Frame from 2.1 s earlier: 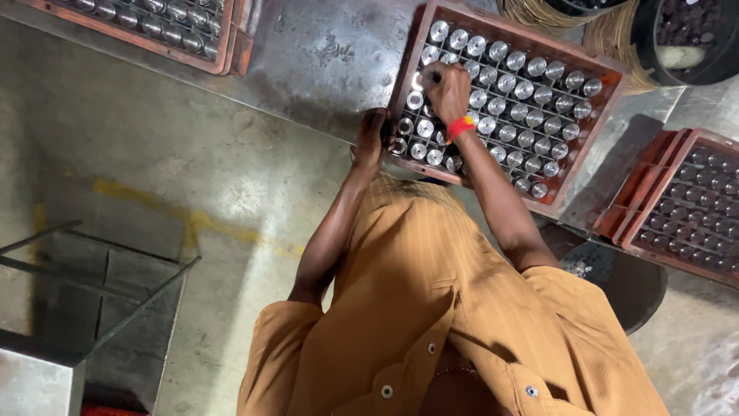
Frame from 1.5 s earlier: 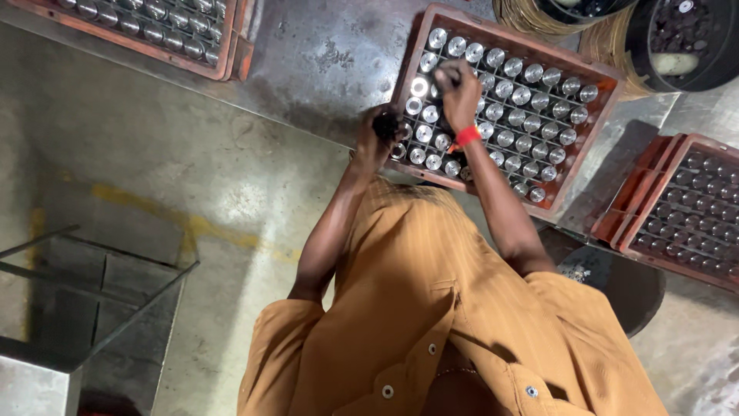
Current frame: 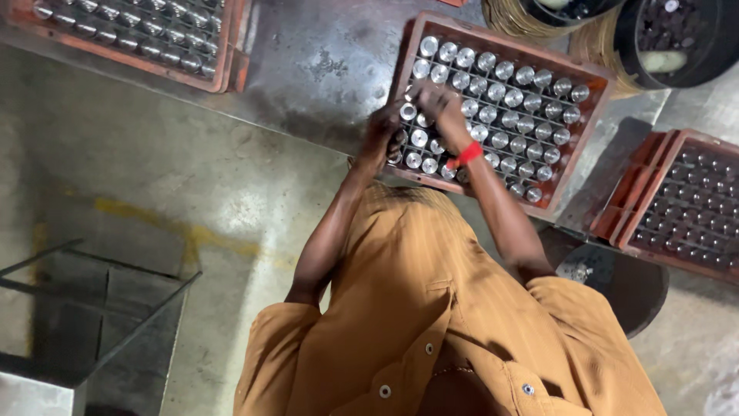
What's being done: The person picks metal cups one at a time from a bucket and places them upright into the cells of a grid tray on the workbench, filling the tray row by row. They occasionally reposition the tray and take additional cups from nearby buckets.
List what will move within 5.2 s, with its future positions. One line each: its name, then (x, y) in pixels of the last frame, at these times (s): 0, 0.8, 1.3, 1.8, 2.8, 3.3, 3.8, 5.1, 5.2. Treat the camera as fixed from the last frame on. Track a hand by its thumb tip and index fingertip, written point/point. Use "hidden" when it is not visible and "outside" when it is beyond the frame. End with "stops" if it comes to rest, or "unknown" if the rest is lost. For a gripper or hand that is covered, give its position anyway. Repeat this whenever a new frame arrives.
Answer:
handful of small dark metal plugs: (395, 139) (396, 145) (395, 149) (391, 149) (406, 138) (399, 143) (410, 137) (397, 139) (395, 139)
left hand: (400, 112)/(406, 107) (400, 121)/(408, 126) (395, 122)/(406, 128) (394, 118)/(404, 127) (415, 115)/(414, 106) (399, 118)/(408, 120) (410, 105)/(410, 97) (397, 111)/(401, 116) (396, 111)/(399, 116)
right hand: (415, 91)/(409, 84) (412, 157)/(416, 153) (429, 141)/(433, 134) (423, 127)/(423, 122) (410, 125)/(408, 116) (426, 81)/(433, 79) (408, 132)/(404, 119) (446, 61)/(445, 54) (443, 46)/(447, 37)

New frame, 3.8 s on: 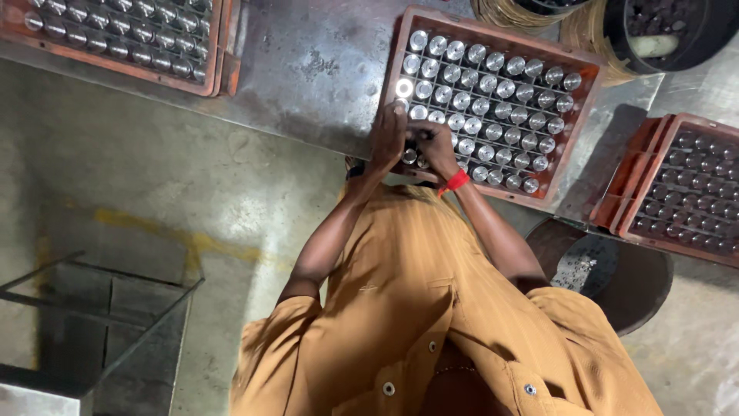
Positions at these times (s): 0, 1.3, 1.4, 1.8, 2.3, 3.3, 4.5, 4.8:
handful of small dark metal plugs: hidden hidden hidden hidden hidden (631, 6) (576, 85) (456, 131)
left hand: (403, 101)/(403, 94) (390, 109)/(394, 113) (389, 108)/(393, 114) (383, 109)/(379, 103) (383, 107)/(361, 90) (364, 113)/(348, 103) (382, 100)/(368, 83) (413, 111)/(420, 111)
right hand: (402, 129)/(397, 116) (437, 56)/(436, 49) (433, 41)/(437, 32) (438, 26)/(445, 22) outside outside (615, 42)/(601, 46) (465, 107)/(458, 109)

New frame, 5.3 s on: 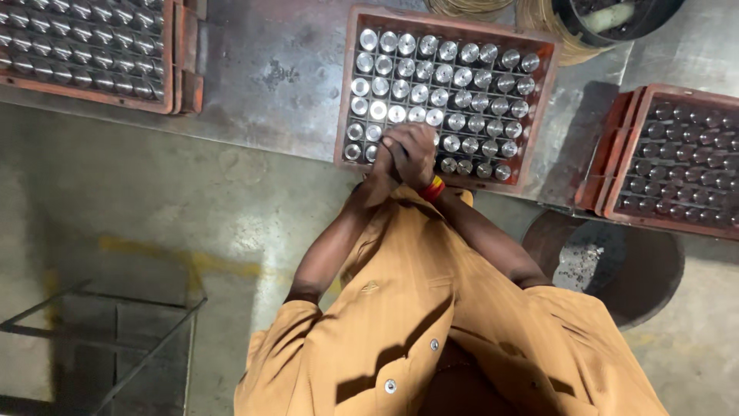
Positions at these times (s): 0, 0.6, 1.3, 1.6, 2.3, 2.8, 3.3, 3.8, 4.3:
handful of small dark metal plugs: (396, 156) (362, 151) (396, 164) (377, 159) (398, 157) (383, 153) (396, 153) (399, 150) (397, 157)
left hand: (394, 130)/(416, 126) (356, 130)/(369, 127) (399, 144)/(406, 138) (371, 138)/(382, 137) (403, 131)/(392, 125) (382, 128)/(394, 128) (394, 127)/(405, 133) (393, 130)/(400, 138) (395, 135)/(405, 143)
right hand: (389, 137)/(388, 132) (403, 160)/(397, 151) (402, 150)/(401, 140) (412, 135)/(412, 127) (408, 150)/(407, 139) (416, 136)/(419, 134) (441, 150)/(447, 138) (435, 142)/(443, 134) (430, 160)/(435, 151)

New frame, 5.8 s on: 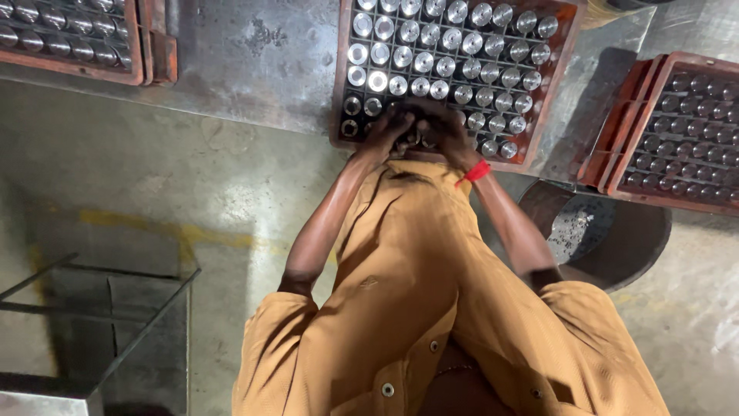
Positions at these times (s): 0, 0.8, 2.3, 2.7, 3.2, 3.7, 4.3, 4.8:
handful of small dark metal plugs: (405, 134) (378, 111) (373, 113) (383, 102) (378, 110) (390, 107) stops
left hand: (410, 113)/(412, 111) (387, 89)/(391, 81) (362, 67)/(373, 94) (381, 70)/(389, 66) (374, 75)/(387, 90) (385, 73)/(397, 80) (395, 80)/(402, 67) (387, 78)/(394, 86)
right hand: (419, 128)/(413, 108) (393, 88)/(384, 77) (400, 8)/(403, 3) (393, 58)/(391, 49) outside (426, 81)/(430, 67) (424, 74)/(422, 70) (440, 92)/(445, 88)

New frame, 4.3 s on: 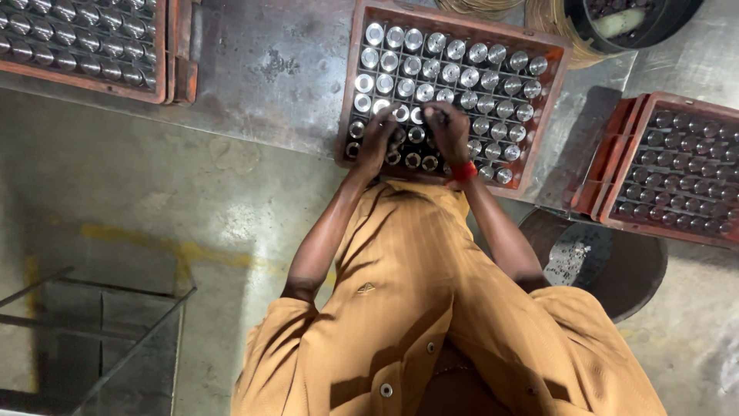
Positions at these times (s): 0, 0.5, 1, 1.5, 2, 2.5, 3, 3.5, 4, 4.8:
handful of small dark metal plugs: (394, 138) (394, 138) (403, 141) (392, 139) (409, 134) (395, 137) (392, 136) (381, 140) (364, 146) (371, 141)
left hand: (398, 110)/(404, 99) (390, 109)/(396, 116) (414, 113)/(417, 103) (389, 103)/(401, 108) (422, 116)/(416, 88) (395, 107)/(397, 108) (391, 101)/(398, 100) (382, 108)/(385, 110) (364, 126)/(367, 124) (373, 117)/(377, 116)
right hand: (425, 106)/(423, 102) (440, 122)/(444, 119) (416, 116)/(413, 109) (422, 82)/(425, 81) (411, 134)/(406, 116) (437, 88)/(442, 85) (422, 92)/(420, 90) (428, 44)/(430, 41) outside outside

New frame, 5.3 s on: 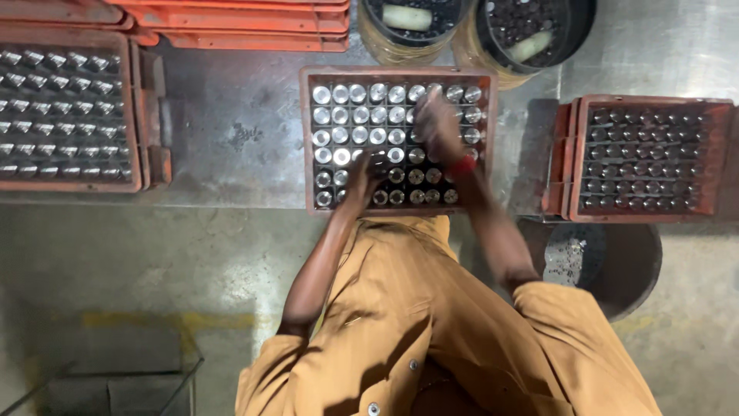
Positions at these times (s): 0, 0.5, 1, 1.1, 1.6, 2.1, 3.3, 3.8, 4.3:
handful of small dark metal plugs: (427, 119) (379, 173) (364, 181) (361, 184) (347, 195) (367, 194) (380, 162) (374, 170) (364, 173)
left hand: (368, 148)/(377, 147) (371, 142)/(386, 145) (359, 152)/(360, 167) (352, 156)/(359, 171) (344, 175)/(346, 191) (357, 175)/(365, 190) (380, 146)/(389, 153) (371, 133)/(378, 153) (349, 137)/(362, 152)
right hand: (429, 95)/(422, 103) (401, 116)/(399, 111) (390, 104)/(396, 95) (402, 90)/(409, 85) (518, 13)/(526, 7) outside (394, 162)/(392, 146) (386, 119)/(386, 109) (367, 83)/(372, 79)

